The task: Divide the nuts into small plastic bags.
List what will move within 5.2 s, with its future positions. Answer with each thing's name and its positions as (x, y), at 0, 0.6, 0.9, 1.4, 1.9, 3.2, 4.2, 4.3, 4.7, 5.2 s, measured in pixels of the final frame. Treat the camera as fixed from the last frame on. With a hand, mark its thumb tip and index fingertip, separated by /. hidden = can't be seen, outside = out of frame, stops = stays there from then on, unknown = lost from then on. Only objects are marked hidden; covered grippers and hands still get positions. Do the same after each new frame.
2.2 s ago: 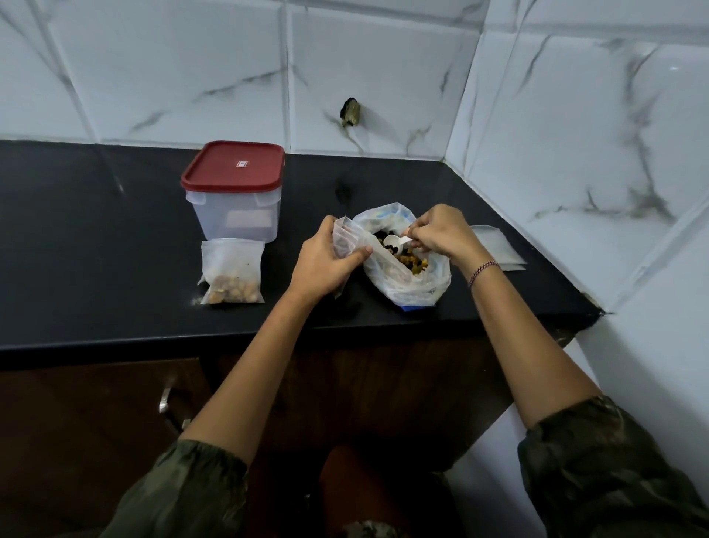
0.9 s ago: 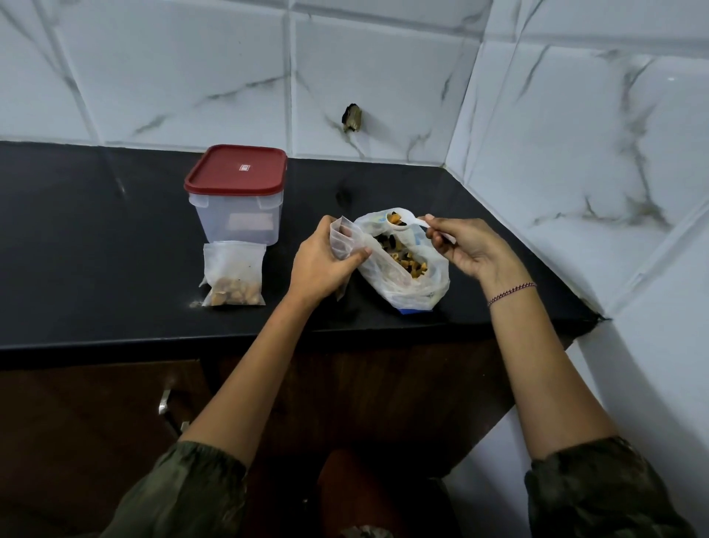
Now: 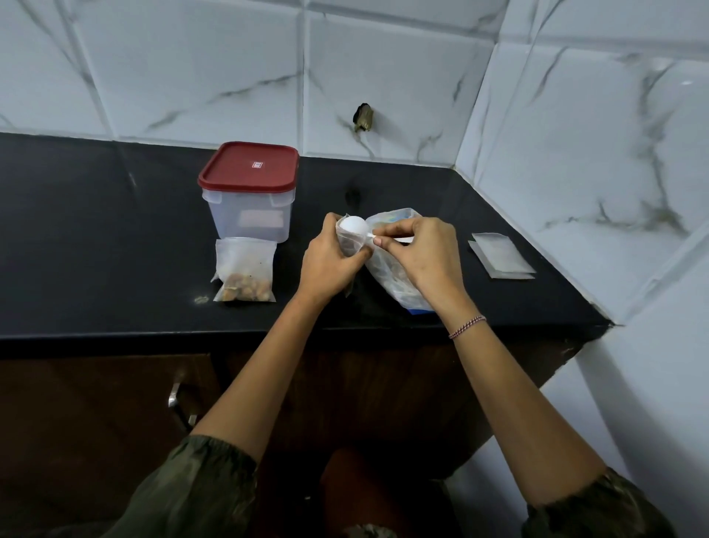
white plastic measuring spoon: (370, 233) (364, 233) (376, 226) (372, 229) (349, 271) (346, 288) stops
small clear zip bag: (350, 244) (348, 243) (350, 240) (349, 241) (321, 230) (342, 245) (333, 238) (331, 237) (344, 244) (339, 241)
left hand: (371, 244)/(350, 230) (371, 243)/(347, 227) (374, 244)/(350, 230) (373, 242)/(348, 226) (343, 229)/(318, 213) (331, 214)/(336, 217) (295, 209)/(305, 222) (294, 212)/(305, 223) (316, 216)/(317, 213) (311, 212)/(314, 212)
right hand: (376, 234)/(377, 228) (375, 231)/(377, 233) (382, 231)/(383, 227) (381, 226)/(385, 227) (365, 259)/(363, 272) (343, 211)/(342, 216) (358, 219)/(338, 240) (357, 221)/(337, 244) (369, 212)/(349, 224) (324, 219)/(327, 218)

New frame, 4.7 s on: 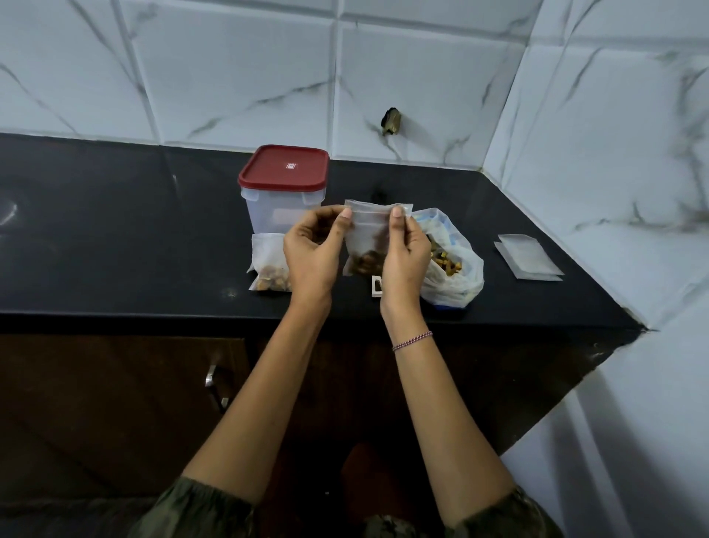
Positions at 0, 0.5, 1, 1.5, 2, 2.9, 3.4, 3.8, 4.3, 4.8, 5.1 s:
small clear zip bag: (371, 238) (367, 236) (368, 239) (367, 240) (369, 242) (300, 243) (289, 255) (280, 248) (279, 250) (279, 255) (285, 259)
left hand: (346, 212)/(347, 209) (342, 208)/(344, 208) (353, 213)/(353, 214) (355, 214)/(358, 220) (366, 214)/(366, 218) (270, 202)/(288, 212) (278, 242)/(270, 237) (268, 246)/(270, 257) (268, 243)/(269, 251) (261, 239)/(269, 231) (274, 230)/(279, 219)
right hand: (396, 209)/(377, 220) (354, 215)/(356, 214) (361, 215)/(358, 213) (366, 217)/(362, 219) (371, 218)/(370, 217) (327, 220)/(318, 246) (300, 234)/(308, 242) (285, 246)/(275, 249) (280, 244)/(275, 249) (290, 244)/(294, 231) (304, 235)/(304, 217)

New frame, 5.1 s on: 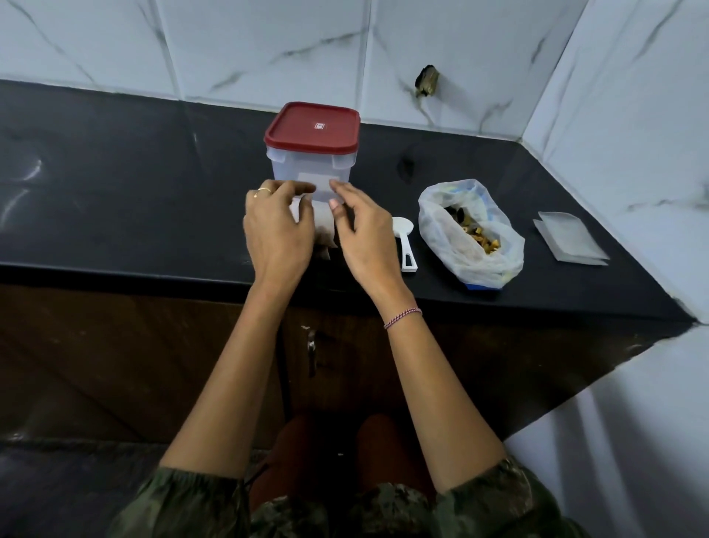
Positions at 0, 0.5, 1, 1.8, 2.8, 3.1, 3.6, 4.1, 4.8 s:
small clear zip bag: (573, 235) (573, 235) (558, 239) (570, 230) (585, 213) (595, 195) (505, 176) (421, 189) (438, 184)
left hand: (303, 194)/(308, 183) (466, 197)/(480, 199) (557, 219)/(566, 212) (571, 239)/(578, 238) (563, 234)/(581, 208) (565, 215)/(581, 200) (501, 159)/(487, 174) (420, 188)/(412, 193) (413, 195)/(418, 179)
right hand: (335, 201)/(334, 182) (479, 183)/(472, 168) (582, 220)/(569, 211) (598, 241)/(598, 225) (598, 221)/(616, 215) (607, 200)/(609, 200) (520, 185)/(555, 162) (458, 214)/(457, 196) (456, 208)/(439, 194)

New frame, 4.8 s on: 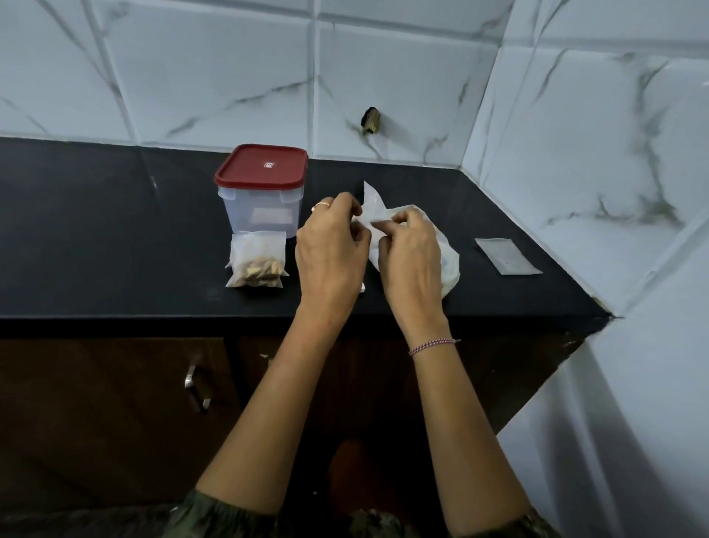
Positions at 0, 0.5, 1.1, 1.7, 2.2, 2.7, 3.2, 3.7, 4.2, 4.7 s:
white plastic measuring spoon: (362, 287) (362, 287) (362, 287) (362, 287) (362, 287) (362, 287) (350, 267) (424, 223) (433, 244) (425, 246)
small clear zip bag: (373, 211) (363, 243) (353, 245) (342, 239) (342, 239) (337, 231) (328, 231) (329, 238) (364, 250) (369, 253)
left hand: (349, 222)/(352, 208) (385, 274)/(376, 204) (379, 261)/(365, 229) (370, 248)/(353, 220) (369, 248)/(356, 221) (371, 245)/(349, 224) (361, 233)/(338, 232) (362, 237)/(345, 222) (389, 247)/(380, 234) (392, 249)/(379, 234)
right hand: (390, 232)/(375, 219) (375, 237)/(357, 228) (361, 217)/(361, 213) (343, 271)/(346, 238) (337, 264)/(345, 248) (378, 217)/(384, 219) (349, 266)/(361, 242) (434, 227)/(435, 222) (443, 231)/(438, 232) (437, 236)/(435, 251)

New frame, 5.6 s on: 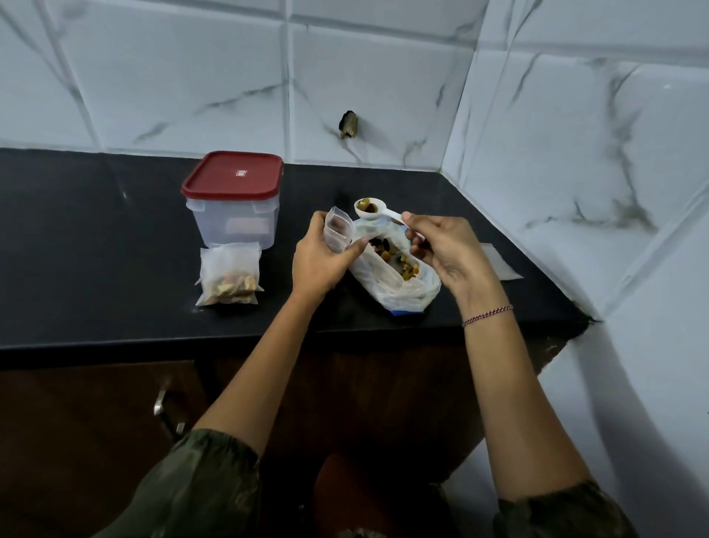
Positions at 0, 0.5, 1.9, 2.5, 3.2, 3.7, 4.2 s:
white plastic measuring spoon: (389, 213) (349, 222) (404, 239) (383, 243) (409, 231) (364, 208) (344, 226)
right hand: (401, 215)/(397, 224) (361, 223)/(359, 219) (411, 232)/(410, 230) (393, 231)/(394, 248) (427, 230)/(418, 237) (386, 205)/(380, 216) (362, 232)/(359, 228)

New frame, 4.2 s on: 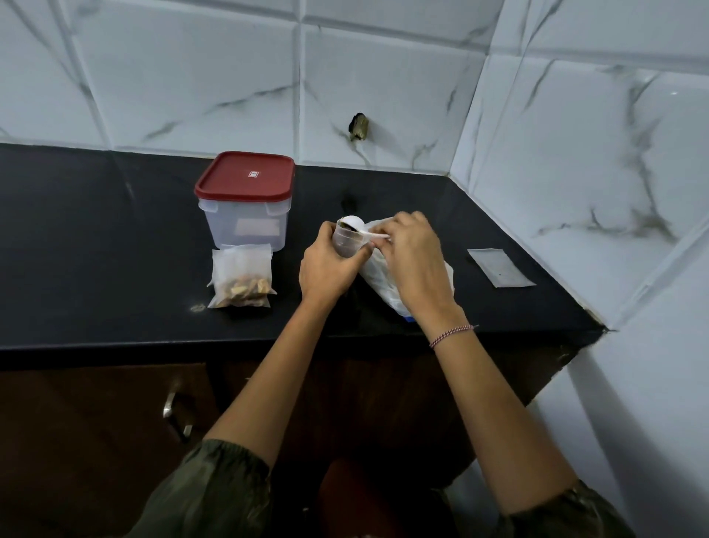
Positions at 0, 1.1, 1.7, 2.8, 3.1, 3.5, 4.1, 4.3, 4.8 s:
white plastic measuring spoon: (368, 233) (402, 243) (406, 246) (403, 249) (410, 247) (421, 249) (441, 248) (443, 246) (408, 230)
small clear zip bag: (348, 243) (345, 239) (347, 240) (363, 249) (378, 251) (382, 252) (382, 249) stops
left hand: (372, 241)/(347, 237) (364, 240)/(344, 236) (366, 241)/(344, 241) (381, 260)/(362, 243) (394, 261)/(375, 245) (392, 265)/(380, 254) (394, 255)/(376, 249) (390, 250)/(366, 248) (392, 250)/(369, 244)
right hand: (377, 237)/(374, 233) (407, 238)/(405, 232) (408, 236)/(407, 235) (409, 246)/(410, 255) (427, 241)/(428, 246) (431, 247)/(429, 250) (452, 248)/(446, 256) (455, 246)/(453, 254) (422, 225)/(413, 230)

